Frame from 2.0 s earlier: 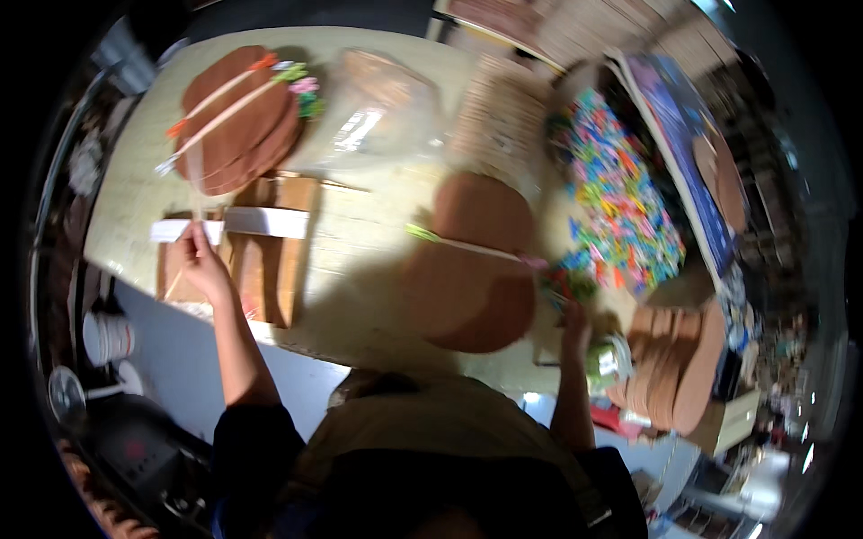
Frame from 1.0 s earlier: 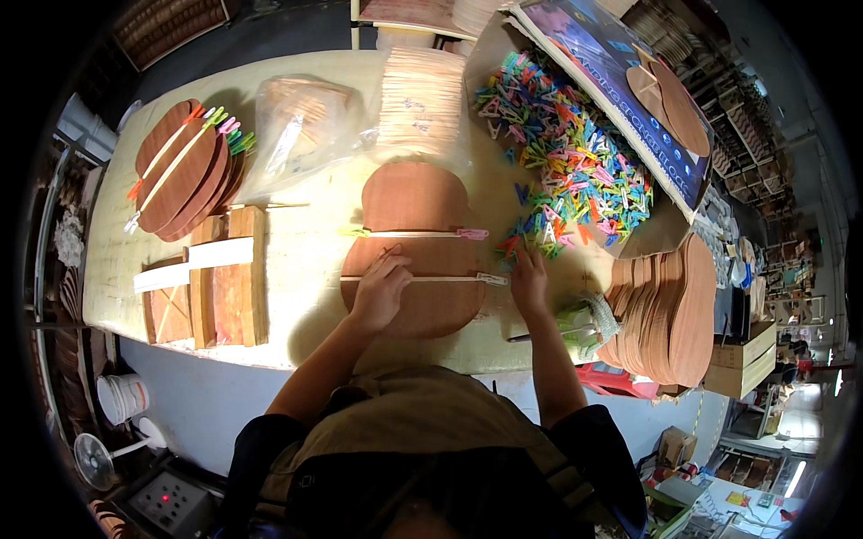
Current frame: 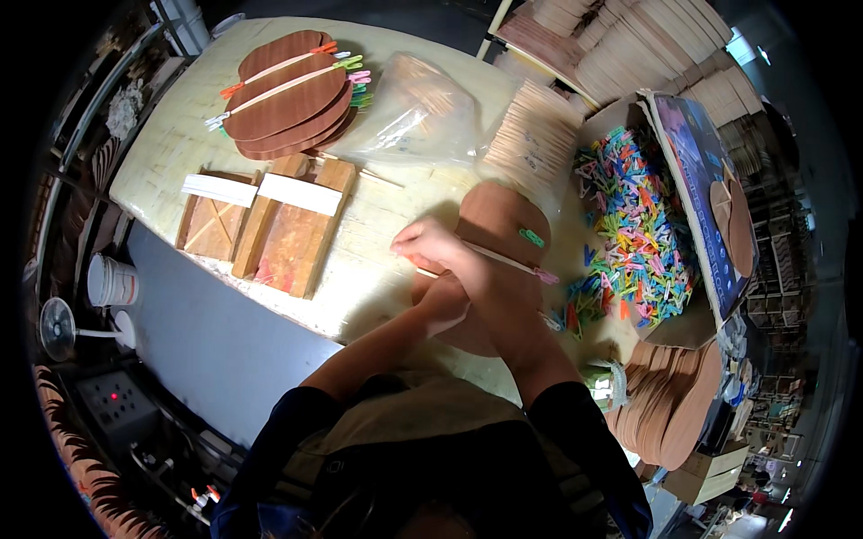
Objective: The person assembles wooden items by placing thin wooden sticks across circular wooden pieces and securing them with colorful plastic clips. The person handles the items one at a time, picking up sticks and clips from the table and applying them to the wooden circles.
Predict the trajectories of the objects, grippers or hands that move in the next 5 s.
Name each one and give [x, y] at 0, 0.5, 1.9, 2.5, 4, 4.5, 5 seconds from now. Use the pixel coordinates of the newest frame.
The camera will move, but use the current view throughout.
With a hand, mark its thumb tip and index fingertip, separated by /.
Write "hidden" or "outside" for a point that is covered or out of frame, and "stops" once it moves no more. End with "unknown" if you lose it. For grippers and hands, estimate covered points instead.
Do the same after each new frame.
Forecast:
guitar-shaped wooden panel: [496, 249] [496, 249] [278, 71] [285, 80] stops
guitar-shaped wooden panel: hidden hidden hidden [676, 402] [488, 297] [484, 269] [484, 269]
long thin wooden stick: [426, 274] [485, 296] [276, 71] [282, 83] stops
white plastic clip: [550, 322] [550, 322] [358, 47] hidden [355, 58] stops
orange plastic clip: [468, 257] [414, 265] [199, 107] [213, 114] stops
left hand: [478, 290]/[491, 280] [475, 295]/[485, 290] [233, 131]/[229, 122] [433, 182]/[415, 149] [436, 290]/[437, 273] [332, 223]/[323, 214] [280, 205]/[281, 207]
right hand: [395, 249]/[395, 250] [533, 250]/[534, 238] [732, 521]/[732, 520] [688, 429]/[715, 449] [530, 339]/[532, 326] [553, 309]/[561, 296] [570, 309]/[577, 299]

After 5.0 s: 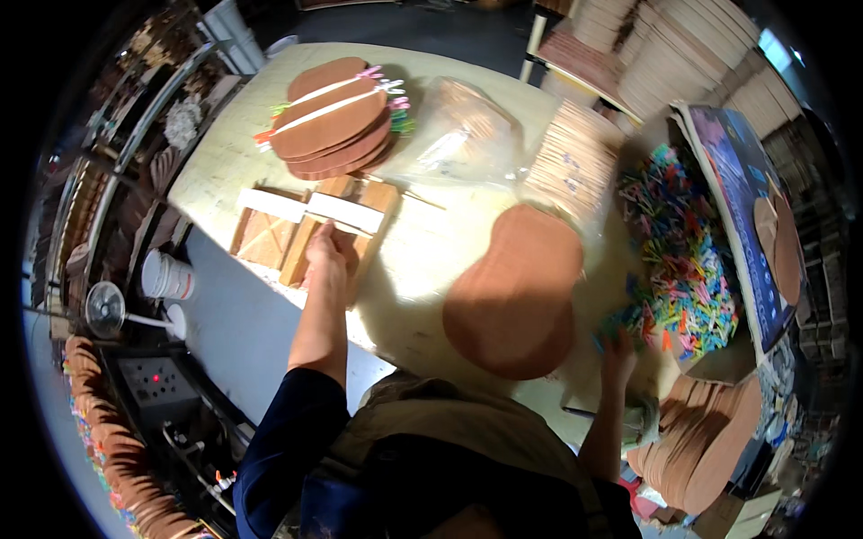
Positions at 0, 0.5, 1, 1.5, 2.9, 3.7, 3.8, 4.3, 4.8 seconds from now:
short thin wooden stick: [328, 229] [522, 279] [527, 278] [527, 278] hidden [526, 277] stops
left hand: [329, 222]/[330, 224] [528, 278]/[527, 280] [531, 278]/[530, 278] [532, 280]/[531, 280] [536, 277]/[540, 277] [448, 247]/[451, 229] [364, 223]/[361, 213] [271, 211]/[275, 216] [273, 213]/[273, 216]
right hand: [608, 337]/[616, 327] [589, 302]/[591, 302] [591, 304]/[592, 305] [610, 302]/[612, 302] [462, 253]/[463, 253] [579, 351]/[583, 343] [585, 347]/[589, 340] [586, 379]/[587, 378] [569, 372]/[576, 374]

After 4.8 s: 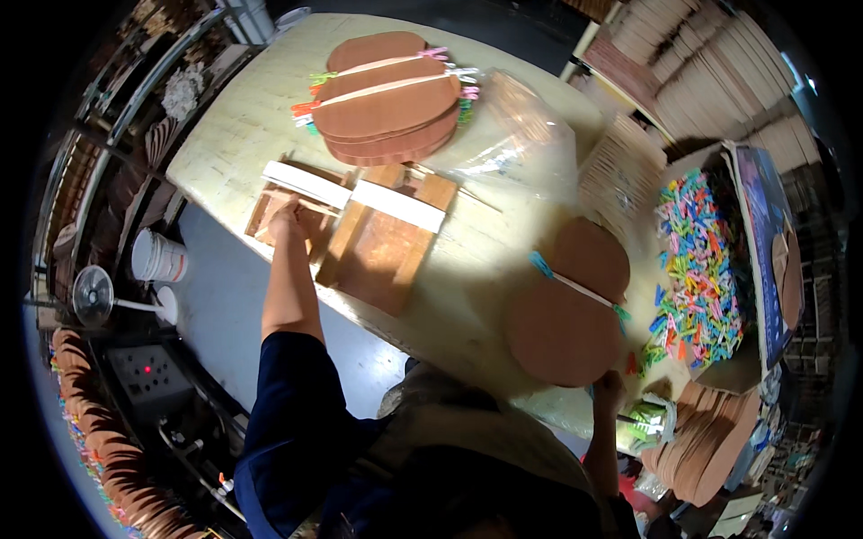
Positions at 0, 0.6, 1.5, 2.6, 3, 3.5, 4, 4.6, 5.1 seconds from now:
guitar-shaped wooden panel: [572, 305] [572, 305] [572, 305] [572, 305] [572, 305] [505, 179] [371, 73] stops
guitar-shaped wooden panel: hidden hidden hidden hidden hidden hidden [691, 379] [567, 303] [565, 302]
short thin wooden stick: [583, 290] [583, 290] [583, 290] [583, 290] [583, 290] [513, 149] [362, 53] stops
long thin wooden stick: [299, 201] [556, 322] [558, 323] [561, 323] [559, 322] [498, 192] [363, 74] stops
green plastic clip: [622, 313] [622, 313] [622, 313] [622, 313] [622, 313] [579, 177] [416, 41] stops
light blue plastic clip: [541, 264] [541, 264] [541, 264] [541, 264] [541, 264] [441, 123] [304, 71] stops
light blue plastic clip: hidden [622, 363] [621, 351] [621, 351] [621, 351] [595, 226] [445, 54] stops
light blue plastic clip: hidden hidden [634, 300] [504, 295] [504, 295] [399, 166] [289, 101] [290, 93] [290, 93]
left hand: [293, 196]/[293, 200] [564, 325]/[566, 325] [565, 324]/[564, 324] [562, 326]/[578, 312] [493, 344]/[484, 324] [421, 240]/[424, 228] [326, 110]/[318, 114] [517, 293]/[514, 275] [375, 206]/[373, 210]
right hand: [598, 376]/[602, 378] [627, 364]/[625, 356] [631, 311]/[635, 298] [554, 285]/[548, 266] [723, 464]/[736, 478] [725, 479]/[720, 476] [721, 440]/[721, 432] [616, 358]/[631, 352] [627, 352]/[630, 357]

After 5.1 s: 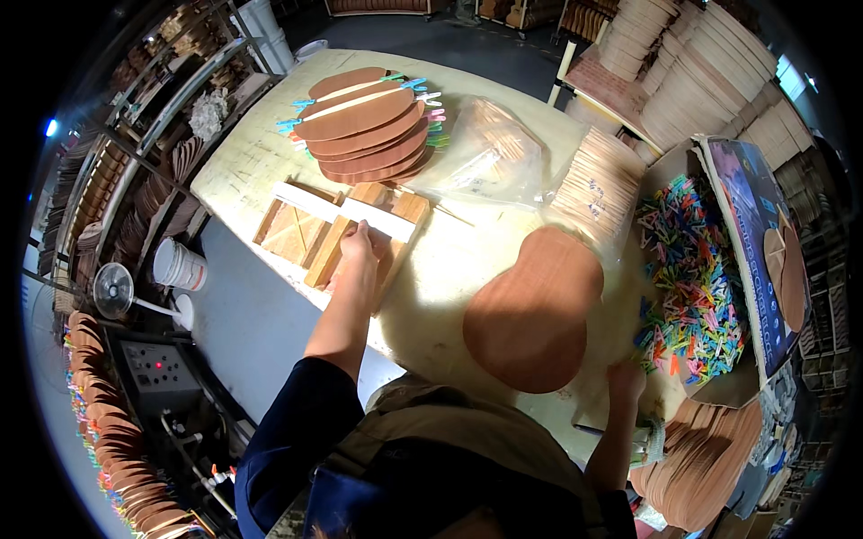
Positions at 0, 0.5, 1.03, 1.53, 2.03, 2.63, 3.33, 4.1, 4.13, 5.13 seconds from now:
short thin wooden stick: [361, 229] [440, 243] [545, 298] [545, 298] [544, 296] [545, 292] stops
long thin wooden stick: hidden hidden hidden hidden hidden hidden hidden [261, 197] [263, 188] [523, 332]
orange plastic clip: [606, 359] [599, 341] [591, 322] [588, 314] stops
dark blue plastic clip: hidden hidden [646, 307] [644, 305] [560, 252] hidden hidden [497, 263] stops
left hand: [364, 222]/[363, 226] [457, 239]/[453, 238] [554, 302]/[553, 300] [555, 302]/[554, 299] [557, 305]/[560, 300] [559, 300]/[563, 294] [395, 230]/[388, 213] [280, 202]/[285, 201] [283, 201]/[287, 201] [519, 328]/[520, 328]
right hand: [613, 366]/[617, 372] [591, 348]/[597, 346] [594, 325]/[592, 325] [633, 321]/[635, 316] [565, 261]/[571, 254] [499, 272]/[500, 271] [623, 340]/[636, 336] [614, 345]/[615, 339] [609, 354]/[609, 346] [593, 369]/[590, 366]

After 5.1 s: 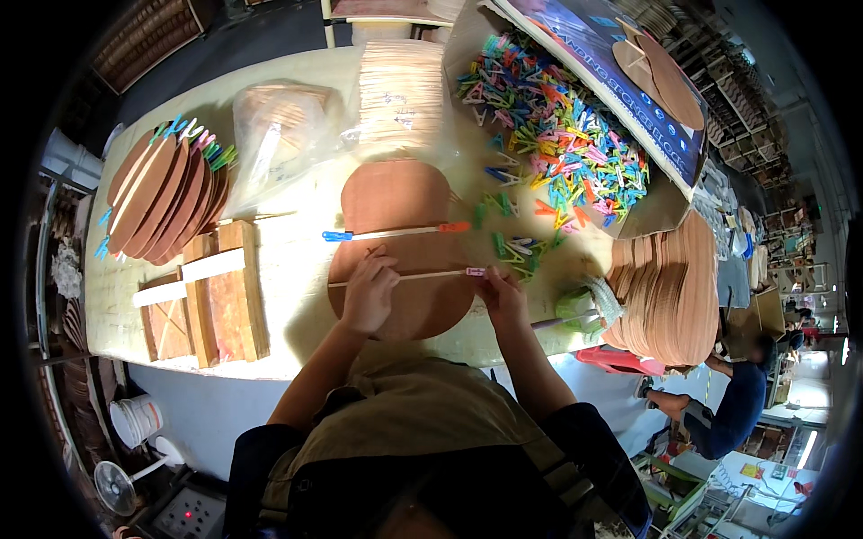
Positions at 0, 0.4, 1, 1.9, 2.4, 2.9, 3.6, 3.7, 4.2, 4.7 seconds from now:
guitar-shaped wooden panel: [399, 249] [399, 249] [399, 249] [399, 249] [129, 174] [144, 181] [151, 186] [152, 182] [146, 191] [146, 191]
dark striped guitar-shaped wooden panel: hidden hidden hidden hidden [693, 282] [704, 277] [565, 217] [504, 229] [400, 247] [401, 250]
short thin wooden stick: [395, 233] [395, 233] [395, 233] [395, 233] [108, 166] [130, 173] stops
long thin wooden stick: [402, 278] [395, 279] [404, 276] [417, 272] [130, 179] [145, 184] [152, 190] [152, 187] [145, 196] [145, 196]
orange plastic clip: [453, 226] [453, 226] [453, 226] [453, 226] [149, 115] [160, 130] [174, 126] [172, 128] [164, 133] [164, 133]
dark blue plastic clip: [337, 236] [337, 236] [337, 236] [337, 236] [87, 202] [110, 214] stops
pink plastic clip: [476, 272] [474, 274] [474, 274] [474, 274] [170, 126] [179, 128] [192, 132] [191, 129] [183, 136] [183, 136]
mint green plastic clip: hidden [499, 207] hidden hidden [89, 256] [109, 251] [113, 254] stops
left hand: [392, 279]/[392, 279] [395, 277]/[394, 277] [399, 273]/[404, 262] [368, 327]/[363, 316] [134, 243]/[131, 238] [130, 237]/[136, 238] [144, 249]/[143, 249] [140, 247]/[140, 246] [332, 279]/[310, 264] [223, 287]/[221, 287]
right hand: [495, 270]/[491, 268] [491, 220]/[496, 216] [310, 274]/[305, 276] [683, 319]/[706, 322] [685, 319]/[699, 323] [733, 333]/[725, 330] [642, 282]/[649, 262] [592, 281]/[596, 259] [478, 289]/[482, 275] [502, 254]/[509, 239]

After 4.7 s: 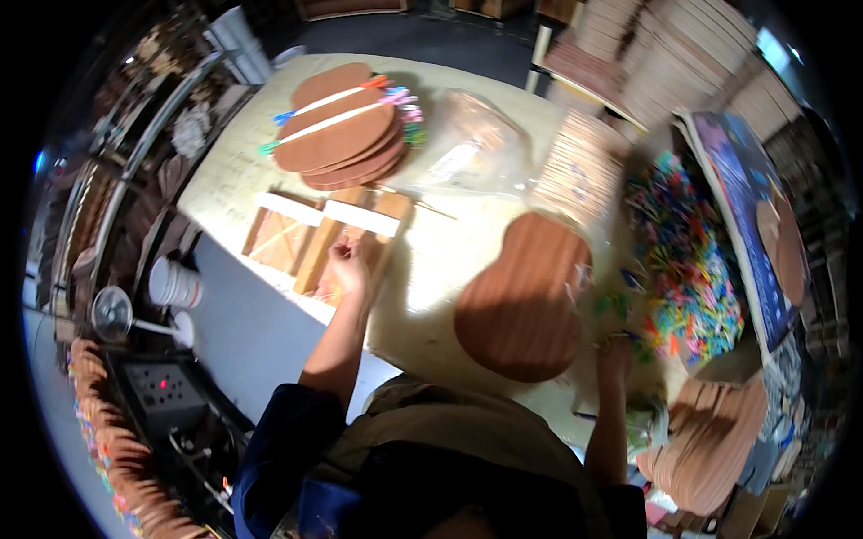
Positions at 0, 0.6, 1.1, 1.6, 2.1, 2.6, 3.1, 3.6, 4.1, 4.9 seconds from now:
guitar-shaped wooden panel: [332, 117] [332, 117] [332, 117] [332, 117] [332, 117] [332, 117] [332, 117] [332, 117] [332, 117] [341, 151]
short thin wooden stick: [328, 100] [328, 100] [328, 100] [328, 100] [328, 100] [328, 100] [328, 100] [328, 100] [328, 100] [336, 142]
long thin wooden stick: [329, 121] [329, 121] [329, 121] [329, 121] [329, 121] [329, 121] [329, 121] [329, 121] [329, 121] [345, 178]
short thin wooden stick: hidden [361, 196] [535, 287] [533, 286] [503, 274] [520, 283] [536, 292] [538, 285] stops
orange plastic clip: [375, 82] [375, 82] [375, 82] [375, 82] [375, 82] [375, 82] [375, 82] [375, 82] [375, 82] [385, 121]
dark blue plastic clip: [283, 117] [283, 117] [283, 117] [283, 117] [283, 117] [283, 117] [283, 117] [283, 117] [283, 117] [291, 162]
pink plastic clip: [395, 96] [395, 96] [395, 96] [395, 96] [395, 96] [395, 96] [395, 96] [395, 96] [395, 96] [410, 155]
mint green plastic clip: hidden hidden [622, 304] [615, 294] [557, 280] [486, 265] stops
left hand: [355, 240]/[352, 239] [371, 215]/[373, 215] [543, 288]/[543, 287] [545, 289]/[544, 287] [542, 278]/[551, 275] [545, 281]/[552, 277] [543, 294]/[543, 293] [419, 242]/[413, 225] [328, 267]/[314, 254] [327, 200]/[285, 198]
right hand: [597, 346]/[609, 337] [594, 336]/[603, 332] [590, 313]/[592, 311] [603, 288]/[609, 290] [481, 240]/[478, 237] [474, 259]/[471, 258] [613, 311]/[626, 299] [589, 349]/[597, 334] [593, 353]/[597, 344] [593, 331]/[605, 321]

